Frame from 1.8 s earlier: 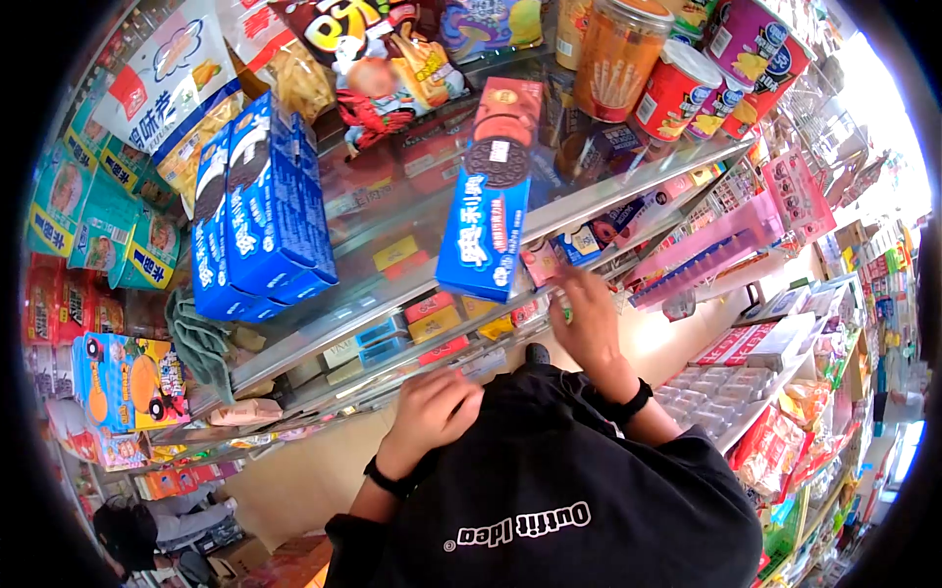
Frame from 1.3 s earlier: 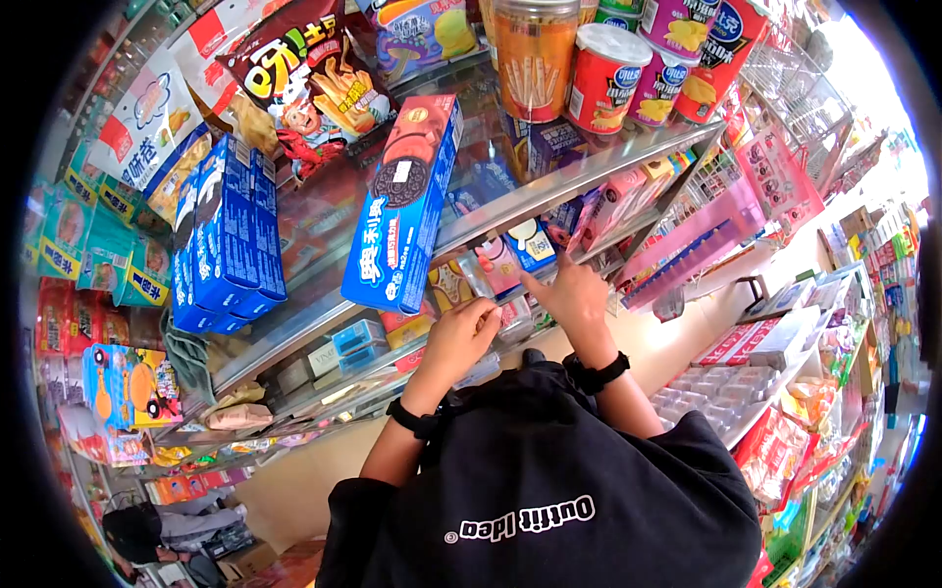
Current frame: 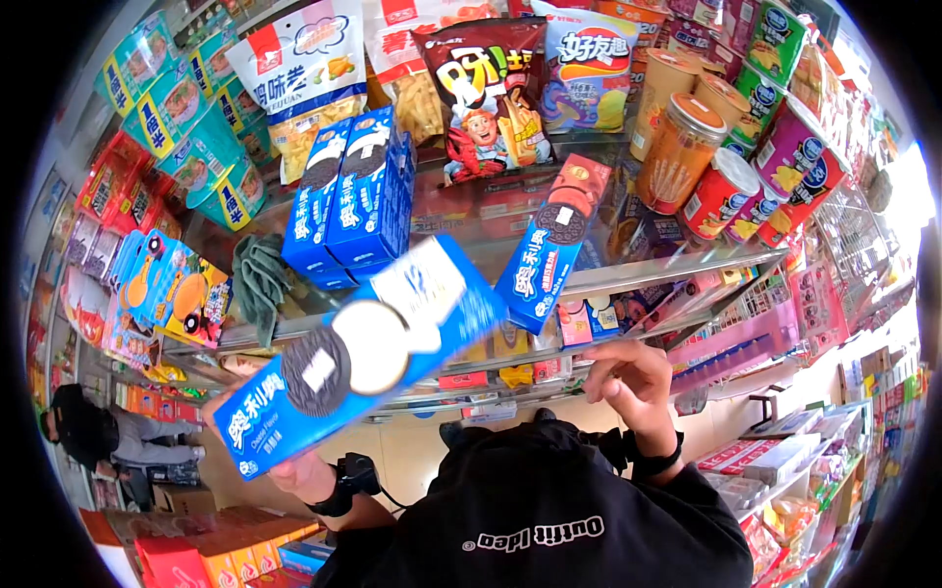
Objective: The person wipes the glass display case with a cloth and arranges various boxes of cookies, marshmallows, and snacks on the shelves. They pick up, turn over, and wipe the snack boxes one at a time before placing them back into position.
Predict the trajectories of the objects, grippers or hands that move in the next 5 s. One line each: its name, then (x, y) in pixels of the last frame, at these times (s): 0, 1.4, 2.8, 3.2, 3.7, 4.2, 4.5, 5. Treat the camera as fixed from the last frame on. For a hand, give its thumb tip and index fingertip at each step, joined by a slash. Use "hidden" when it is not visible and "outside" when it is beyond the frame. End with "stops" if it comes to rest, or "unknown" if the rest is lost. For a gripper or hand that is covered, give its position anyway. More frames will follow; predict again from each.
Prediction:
blue cheese Oreo box: (358, 357) (521, 239) stops
blue and pink Oreo box: (574, 319) (555, 319) (529, 432) (569, 391) (579, 242) (609, 221) stops
left hand: (288, 466)/(231, 388) (447, 403)/(436, 382) (439, 483)/(442, 390) (458, 480)/(453, 448) (563, 351)/(539, 313) (619, 292)/(631, 258) (621, 285)/(616, 240) (640, 330)/(601, 264)
right hand: (596, 383)/(586, 350) (542, 334)/(568, 304) (624, 468)/(650, 396) (670, 421)/(686, 308) (700, 357)/(713, 306) (685, 382)/(680, 361) (657, 401)/(646, 385) (622, 388)/(622, 342)

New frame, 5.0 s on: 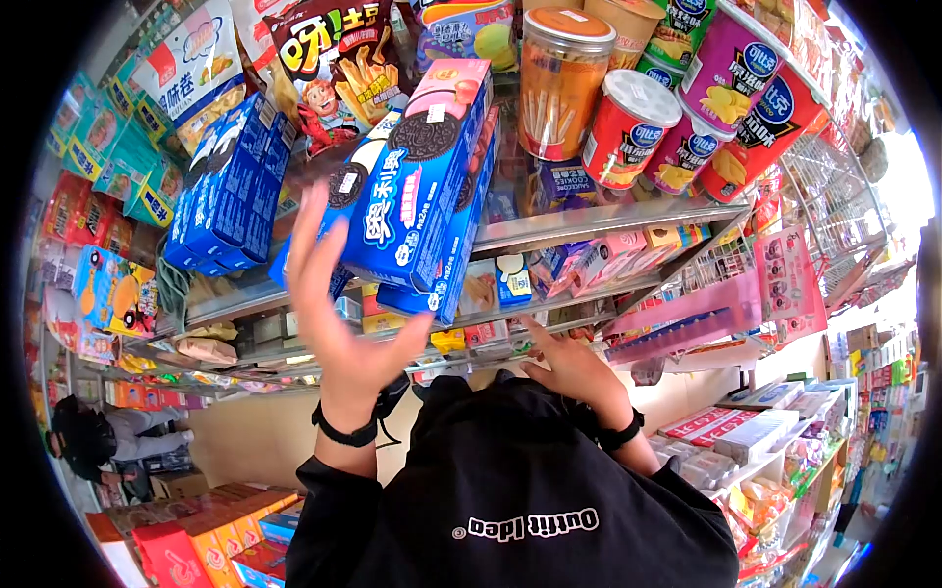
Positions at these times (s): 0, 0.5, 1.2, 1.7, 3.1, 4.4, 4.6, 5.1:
blue cheese Oreo box: (514, 279) (488, 282) (436, 343) (213, 319) (342, 444) (342, 179) stops
left hand: (427, 322)/(350, 244) (503, 305)/(484, 276) (368, 356)/(383, 338) (218, 448)/(188, 398) (236, 430)/(275, 365) (231, 331)/(220, 295) (232, 326)/(223, 294) (228, 340)/(213, 316)
right hand: (528, 365)/(528, 312) (508, 356)/(499, 325) (558, 371)/(544, 337) (506, 385)/(481, 367) (459, 516)/(433, 497) (248, 327)/(222, 301) (280, 384)/(283, 394) (362, 388)/(363, 387)

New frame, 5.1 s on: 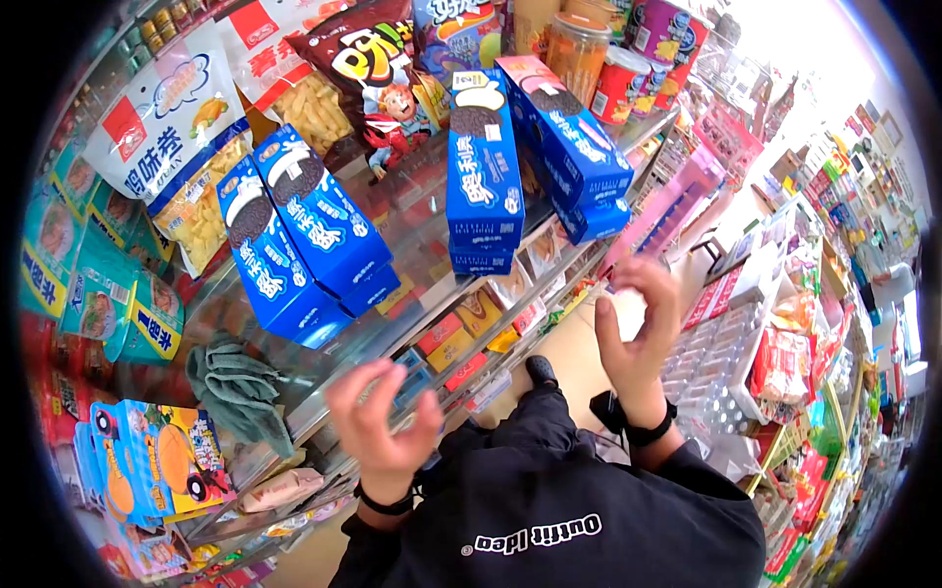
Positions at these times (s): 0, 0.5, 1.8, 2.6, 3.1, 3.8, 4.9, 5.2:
blue cheese Oreo box: (481, 259) (481, 259) (481, 259) (372, 265) (347, 326) (358, 294) (350, 322) (354, 310)
blue cheese Oreo box: (483, 154) (483, 154) (483, 154) (400, 215) (280, 231) (287, 216) (273, 242) (281, 235)
left hand: (414, 384)/(382, 363) (374, 354)/(310, 352) (251, 416)/(219, 374) (251, 421)/(225, 379) (258, 425)/(222, 379) stops
right hand: (595, 308)/(615, 286) (450, 237)/(442, 181) (352, 301)/(330, 226) (431, 330)/(437, 264) (311, 348)/(290, 240) (360, 331)/(318, 220) (344, 322)/(285, 294) (350, 331)/(286, 273)

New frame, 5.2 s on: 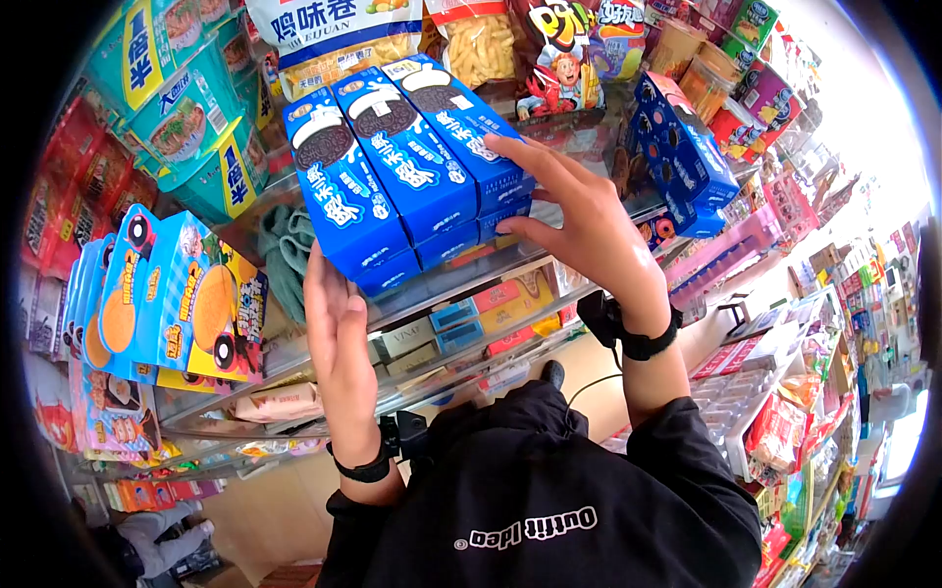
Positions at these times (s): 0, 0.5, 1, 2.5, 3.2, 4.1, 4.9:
blue and red Oreo box: (671, 194) (666, 172) (671, 178) (552, 195) (531, 185) stops
blue and pink Oreo box: (687, 137) (690, 138) (701, 153) (518, 112) (510, 115) stops
left hand: (351, 299)/(323, 238) (347, 294)/(320, 241) (347, 298)/(319, 241) (352, 296)/(319, 244) (421, 382)/(394, 343) (677, 325)/(664, 358) (676, 229)/(652, 202)
right hand: (510, 228)/(497, 144) (688, 179)/(725, 156) (700, 209)/(742, 185) (551, 206)/(552, 130) (618, 264)/(636, 210) (581, 395)/(575, 367) (707, 313)/(703, 316)

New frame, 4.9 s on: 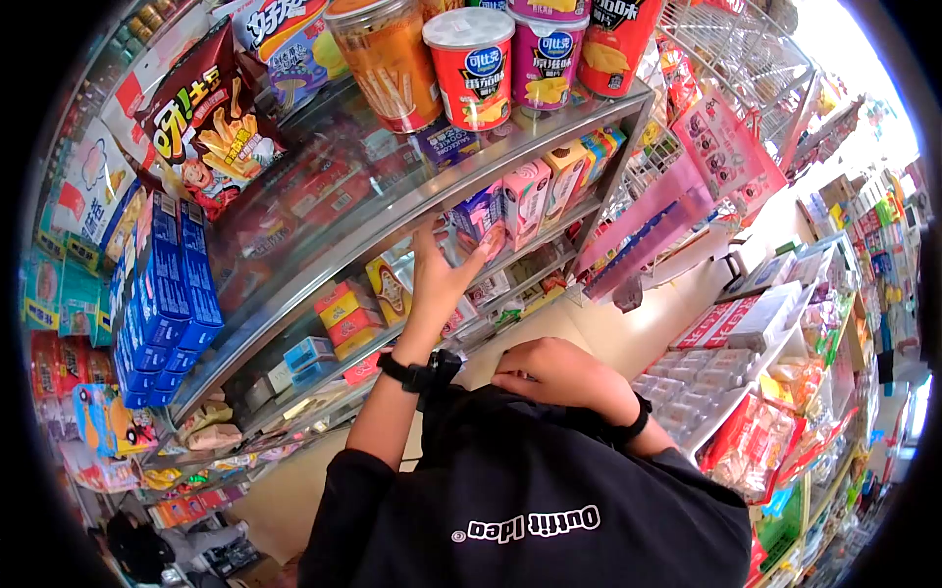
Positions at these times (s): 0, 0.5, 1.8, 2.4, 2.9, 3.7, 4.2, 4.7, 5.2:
purple and pink cookie box: (478, 218) (479, 275) (617, 362) (536, 277) (240, 181) (284, 203) (284, 203) (284, 203) (251, 207)
purple and yellow cookie box: hidden (470, 210) (445, 235) (369, 395) (291, 427) (171, 383) (85, 249) (119, 267) (119, 267)
left hand: (481, 243)/(439, 211) (482, 302)/(455, 251) (427, 220)/(420, 217) (373, 422)/(346, 385) (309, 475)/(278, 430) (215, 434)/(175, 384) (189, 451)/(185, 430) (185, 450)/(186, 432) (191, 439)/(195, 421)
right hand: (500, 381)/(509, 377) (555, 353)/(553, 342) (605, 384)/(606, 340) (536, 370)/(526, 289) (245, 214)/(219, 142) (206, 451)/(145, 358) (82, 260)/(68, 241) (193, 211)/(172, 170) (241, 226)/(195, 194)

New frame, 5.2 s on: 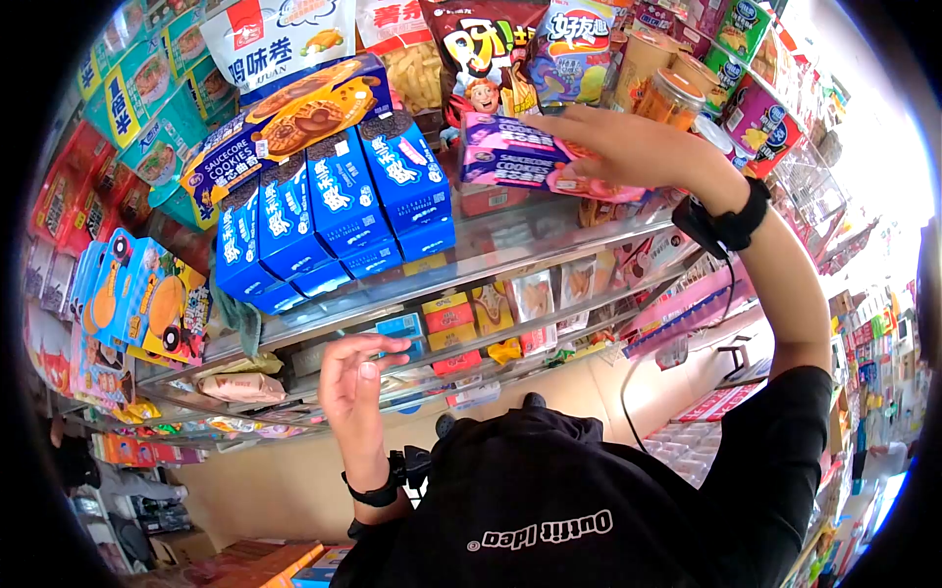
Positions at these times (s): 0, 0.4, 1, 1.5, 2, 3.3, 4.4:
purple and yellow cookie box: (607, 190) (607, 190) (607, 190) (603, 193) (577, 302) (199, 71) (265, 88)
left hand: (372, 358)/(376, 338) (424, 347)/(432, 333) (581, 254)/(576, 247) (588, 215)/(572, 209) (571, 330)/(544, 309) (343, 434)/(305, 384) (573, 352)/(575, 336)
right hand: (569, 168)/(527, 114) (654, 219)/(634, 189) (689, 395)/(679, 382) (730, 388)/(726, 376) (678, 366)/(664, 353) (245, 12)/outside (635, 382)/(618, 379)

